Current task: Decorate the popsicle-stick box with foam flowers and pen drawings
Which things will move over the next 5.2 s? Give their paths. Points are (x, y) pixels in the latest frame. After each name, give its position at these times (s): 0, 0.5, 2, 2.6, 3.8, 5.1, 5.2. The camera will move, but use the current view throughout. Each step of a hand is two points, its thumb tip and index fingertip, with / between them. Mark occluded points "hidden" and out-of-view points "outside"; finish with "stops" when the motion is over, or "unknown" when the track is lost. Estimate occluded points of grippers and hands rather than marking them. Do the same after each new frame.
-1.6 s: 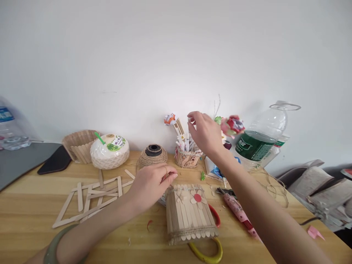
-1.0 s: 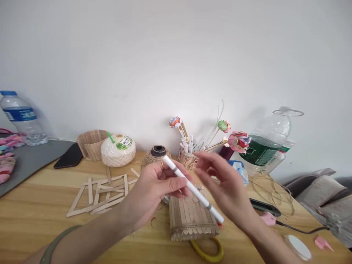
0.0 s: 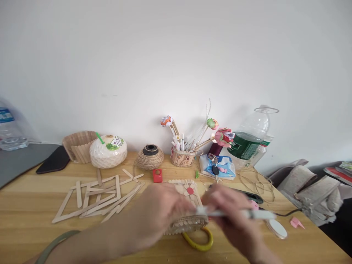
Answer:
popsicle-stick box with flower decoration: (186, 205) (186, 205) (185, 215) stops
white marker with gray band: (239, 214) (247, 188) (215, 209) (214, 208) (212, 207) (215, 208) (215, 209)
small white marker cap: (199, 210) hidden (169, 185) stops
left hand: (185, 191)/(166, 214) (176, 159)/(174, 172) (174, 181)/(172, 194) stops
right hand: (221, 189)/(221, 209) (233, 177)/(232, 191) (202, 192)/(204, 210) (198, 193)/(200, 208) (198, 194)/(200, 209) (201, 192)/(202, 209) (201, 193)/(203, 210)

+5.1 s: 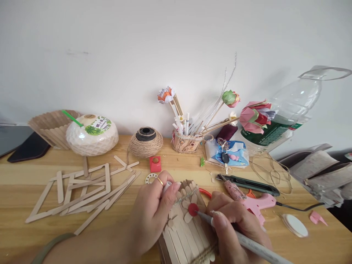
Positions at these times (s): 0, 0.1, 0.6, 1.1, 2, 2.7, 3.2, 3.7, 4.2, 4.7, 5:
right hand: (217, 207)/(218, 233) (217, 208)/(219, 234) (209, 206)/(217, 235) (207, 209)/(215, 237) (218, 210)/(221, 236) (212, 204)/(218, 232) (221, 206)/(220, 234) (218, 205)/(218, 233) (218, 206)/(218, 231) (216, 204)/(218, 229) (214, 203)/(217, 228)

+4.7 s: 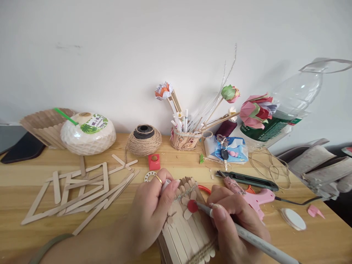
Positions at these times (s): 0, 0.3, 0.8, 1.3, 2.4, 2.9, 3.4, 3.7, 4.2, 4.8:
right hand: (217, 202)/(219, 227) (215, 201)/(218, 225) (207, 203)/(215, 224) (219, 204)/(217, 225) (216, 203)/(216, 225) (225, 204)/(222, 228) (224, 203)/(221, 228) (221, 199)/(220, 226) (220, 198)/(218, 223) (217, 197)/(217, 222)

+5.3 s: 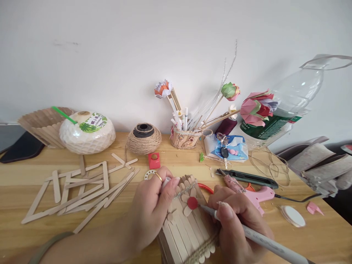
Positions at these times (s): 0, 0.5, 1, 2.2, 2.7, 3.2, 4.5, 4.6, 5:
popsicle-stick box with flower decoration: (187, 221) (187, 221) (187, 221) (187, 221) (187, 221) (187, 220) (192, 230) (196, 238) outside
white marker with gray band: (254, 236) (254, 236) (249, 235) (249, 236) (247, 235) (247, 236) (291, 216) (282, 209) (317, 238)
small white marker cap: (166, 181) (166, 181) (166, 181) (167, 181) (167, 181) (167, 181) (170, 184) (173, 190) (184, 219)
left hand: (172, 177)/(170, 196) (172, 176)/(171, 193) (172, 177)/(170, 194) (173, 176)/(170, 195) (172, 176)/(171, 194) (172, 176)/(171, 195) (180, 180)/(174, 198) (184, 186)/(177, 204) (206, 224)/(200, 228)
right hand: (222, 201)/(221, 225) (221, 201)/(222, 228) (217, 201)/(218, 227) (218, 202)/(220, 228) (215, 203)/(218, 228) (212, 204)/(215, 230) (250, 178)/(242, 188) (265, 178)/(242, 179) (315, 217)/(290, 227)

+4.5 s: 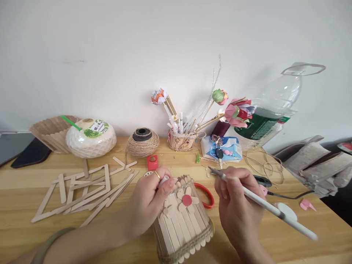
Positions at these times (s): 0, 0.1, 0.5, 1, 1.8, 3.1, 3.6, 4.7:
popsicle-stick box with flower decoration: (182, 219) (185, 226) (193, 247) (194, 255) (195, 262) outside (191, 247) (187, 240)
white marker with gray band: (262, 202) (255, 197) (278, 217) (280, 250) (274, 246) (248, 236) (267, 164) hidden
small white marker cap: (164, 180) (166, 185) (175, 209) (178, 220) (181, 226) (181, 233) (220, 135) hidden
left hand: (172, 176)/(168, 193) (176, 181)/(170, 197) (193, 212)/(189, 218) (203, 224)/(193, 228) (210, 245)/(199, 226) (200, 247)/(205, 222) (194, 215)/(200, 201) (187, 207)/(198, 205)
right hand: (231, 172)/(226, 182) (241, 171)/(225, 174) (274, 199)/(261, 211) (281, 222)/(266, 247) (266, 214)/(258, 244) (215, 192)/(219, 231) (257, 152)/(247, 157) (180, 116)/(184, 112)

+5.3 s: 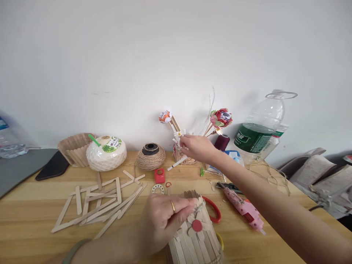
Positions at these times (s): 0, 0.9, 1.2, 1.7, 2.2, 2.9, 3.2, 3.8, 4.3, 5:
popsicle-stick box with flower decoration: (194, 234) (198, 234) (189, 228) (187, 227) (182, 225) (181, 227) (180, 228) (177, 228) stops
white marker: (177, 164) (179, 174) (183, 162) (191, 138) (184, 136) (182, 136) (181, 136) (182, 133) (190, 128) (187, 131)
left hand: (192, 207)/(203, 205) (199, 235)/(206, 226) (203, 248)/(204, 239) (208, 243)/(207, 242) (209, 245)/(205, 237) (182, 193)/(190, 196) stops
right hand: (183, 146)/(182, 144) (181, 177)/(179, 169) (188, 165)/(188, 162) (188, 142)/(189, 136) (180, 136)/(181, 132) (176, 132)/(176, 128) (176, 141)/(174, 137) (174, 142)/(175, 137) (185, 136)/(179, 137) (180, 140)/(178, 138)

